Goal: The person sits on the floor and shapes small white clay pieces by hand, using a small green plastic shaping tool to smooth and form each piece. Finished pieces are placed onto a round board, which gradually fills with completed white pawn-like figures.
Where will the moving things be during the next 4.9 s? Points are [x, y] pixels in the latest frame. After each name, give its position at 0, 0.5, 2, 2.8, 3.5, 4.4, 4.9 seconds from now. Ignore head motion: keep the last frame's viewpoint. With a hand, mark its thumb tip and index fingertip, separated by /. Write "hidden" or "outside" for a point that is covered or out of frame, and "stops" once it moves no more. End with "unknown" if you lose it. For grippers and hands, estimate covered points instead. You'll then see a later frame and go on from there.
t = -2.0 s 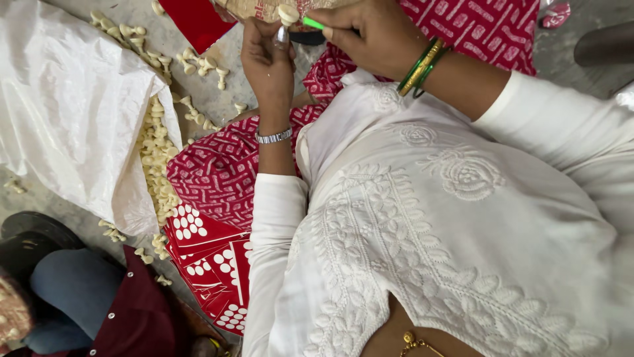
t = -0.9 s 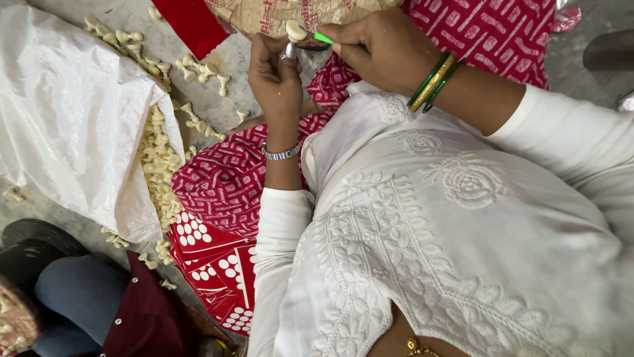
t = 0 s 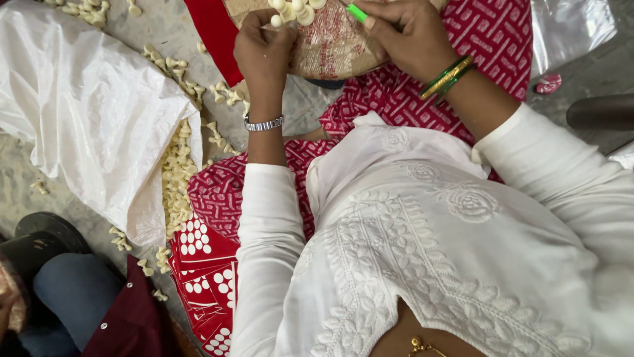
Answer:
green plastic craft knife: [358, 14] [368, 14] [343, 34] [323, 84] [363, 66] [371, 0] [385, 11]
white pawn piece: hidden hidden hidden [318, 105] [332, 65] [297, 20] hidden
left hand: [290, 24]/[276, 17] [255, 38]/[244, 21] [273, 129]/[264, 120] [314, 120]/[320, 89] [323, 76]/[322, 70] [286, 17]/[282, 29] [248, 25]/[258, 28]
right hand: [369, 24]/[356, 6] [381, 19]/[367, 14] [349, 48]/[343, 33] [320, 107]/[322, 92] [372, 76]/[358, 56] [380, 9]/outside [392, 9]/outside

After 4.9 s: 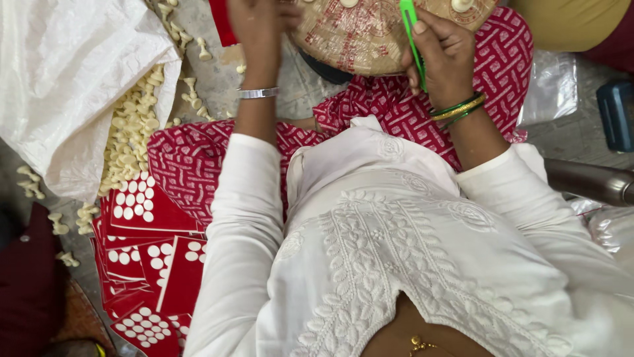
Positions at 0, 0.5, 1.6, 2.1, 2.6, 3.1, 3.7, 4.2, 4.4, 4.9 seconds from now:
green plastic craft knife: [410, 25] [456, 19] [386, 51] [373, 77] [360, 82] [364, 79] [361, 69] [380, 35] [386, 37] [415, 38]
white pawn piece: [241, 69] [249, 62] [357, 88] [338, 66] [337, 66] [338, 66] [336, 62] [338, 15] hidden hidden
left hand: outside [248, 57]/[238, 54] [343, 92]/[346, 71] [329, 73]/[329, 69] [328, 72]/[326, 72] [328, 71]/[327, 73] [323, 63]/[322, 63] [333, 6]/[321, 21] [296, 16]/[294, 16] [259, 72]/[251, 58]
right hand: [419, 25]/[406, 11] [422, 28]/[424, 39] [362, 83]/[355, 79] [378, 88]/[370, 65] [372, 93]/[362, 76] [377, 94]/[368, 76] [373, 80]/[366, 59] [386, 50]/[381, 30] [390, 51]/[385, 31] [387, 51]/[385, 35]

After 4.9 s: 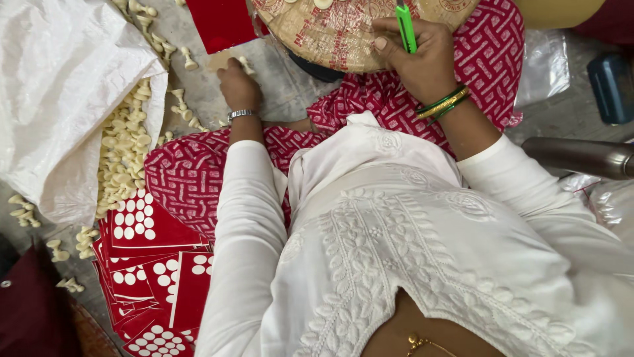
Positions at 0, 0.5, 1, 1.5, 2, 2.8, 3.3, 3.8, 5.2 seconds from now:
green plastic craft knife: [406, 27] [394, 32] [359, 53] [392, 61] [372, 59] [357, 73] [358, 70] [370, 27] [400, 17]
white pawn piece: [246, 66] [264, 77] [336, 87] [370, 80] [342, 54] [349, 51] [352, 50] [334, 41] hidden
left hand: [247, 74]/[237, 60] [259, 70]/[256, 64] [315, 72]/[323, 52] [346, 80]/[346, 58] [325, 65]/[319, 60] [318, 77]/[317, 69] [321, 73]/[320, 69] [298, 43]/[291, 36] [194, 72]/[146, 59]
right hand: [379, 43]/[376, 27] [371, 44]/[367, 31] [344, 64]/[337, 50] [364, 56]/[356, 58] [382, 74]/[373, 48] [367, 83]/[356, 64] [367, 82]/[357, 61] [377, 42]/[367, 17] [413, 29]/[398, 30]

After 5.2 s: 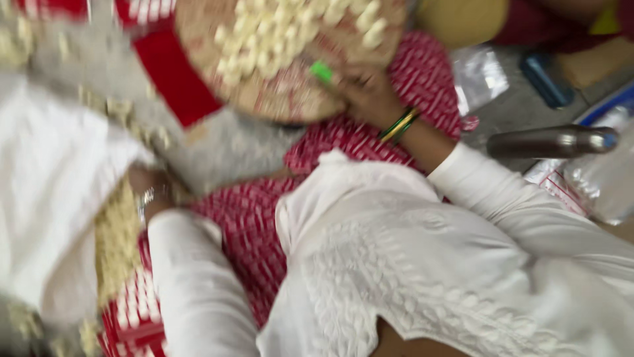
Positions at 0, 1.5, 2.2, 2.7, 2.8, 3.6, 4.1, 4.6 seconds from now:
green plastic craft knife: [322, 72] [338, 101] [326, 122] [322, 125] [321, 124] [320, 127] [317, 125] [313, 117]
white pawn piece: hidden [309, 119] [300, 116] [299, 118] [299, 117] [298, 117] [296, 116] [293, 110]
left hand: [168, 149]/[123, 148] [299, 127]/[293, 124] [301, 129]/[294, 122] [295, 136]/[293, 135] [293, 135]/[293, 134] [289, 134]/[292, 134] [288, 131]/[291, 131] [287, 125]/[287, 124]
right hand: [334, 79]/[324, 81] [321, 107]/[318, 114] [336, 130]/[322, 114] [333, 132]/[318, 118] [332, 132]/[320, 118] [331, 133]/[317, 120] [332, 132]/[315, 118] [324, 125]/[311, 111]

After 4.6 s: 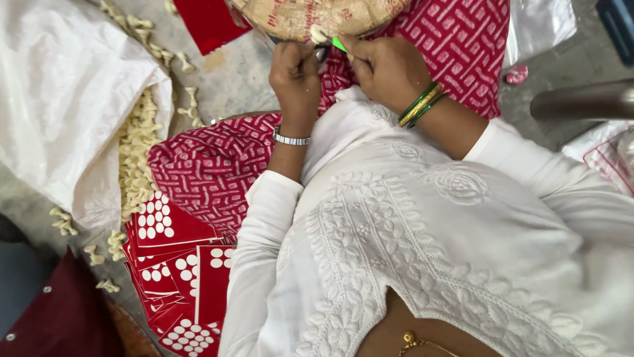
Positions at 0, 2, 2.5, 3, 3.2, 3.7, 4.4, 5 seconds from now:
green plastic craft knife: [340, 45] outside outside outside [394, 11] [378, 38] [392, 19] [395, 7]
handful of white pawn pieces: hidden hidden [122, 166] [206, 83] [321, 68] [336, 79] [307, 71] [262, 21]
white pawn piece: hidden hidden hidden hidden hidden [343, 62] [327, 42] [289, 8]
left hand: [310, 56]/[310, 53] [183, 166]/[162, 166] [125, 152]/[109, 153] [184, 82]/[191, 67] [304, 50]/[320, 41] [327, 51]/[343, 55] [320, 54]/[317, 42] [277, 2]/[265, 3]
right hand: [351, 56]/[337, 38] outside [372, 3]/outside [366, 2]/outside [359, 17]/[360, 17] [336, 63]/[339, 46] [359, 13]/[355, 26] [368, 27]/[361, 28]

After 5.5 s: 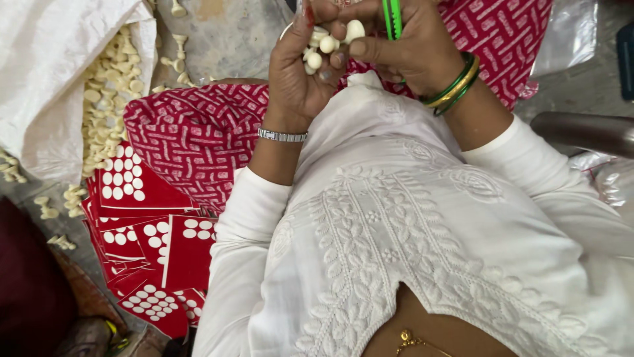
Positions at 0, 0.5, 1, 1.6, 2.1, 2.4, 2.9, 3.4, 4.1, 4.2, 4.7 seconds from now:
green plastic craft knife: [392, 17] [406, 16] outside outside [384, 8] outside [405, 11] [394, 11] [359, 24] [358, 23] [359, 15]
handful of white pawn pieces: [319, 49] [320, 53] outside [267, 11] [326, 50] [322, 58] [315, 50] [304, 41] [297, 36] [297, 35] [297, 29]
white pawn piece: [354, 32] [361, 37] outside hidden hidden hidden hidden hidden hidden hidden hidden
white pawn piece: hidden hidden hidden hidden [345, 36] [358, 17] [357, 27] [338, 12] [330, 11] [331, 11] [329, 5]
left hand: [296, 9]/[329, 10] [344, 36]/[349, 23] outside outside [333, 18]/outside [343, 34]/[355, 19] [349, 40]/[348, 24] [329, 26]/[334, 15] [321, 23]/[324, 20] stops
right hand: [352, 45]/[344, 18] [362, 39]/[363, 28] outside outside [348, 38]/[345, 26] [368, 9]/outside [370, 28]/[363, 11] [379, 24]/[371, 3] [373, 36]/[358, 15] [373, 33]/[359, 15] [373, 28]/[355, 8]

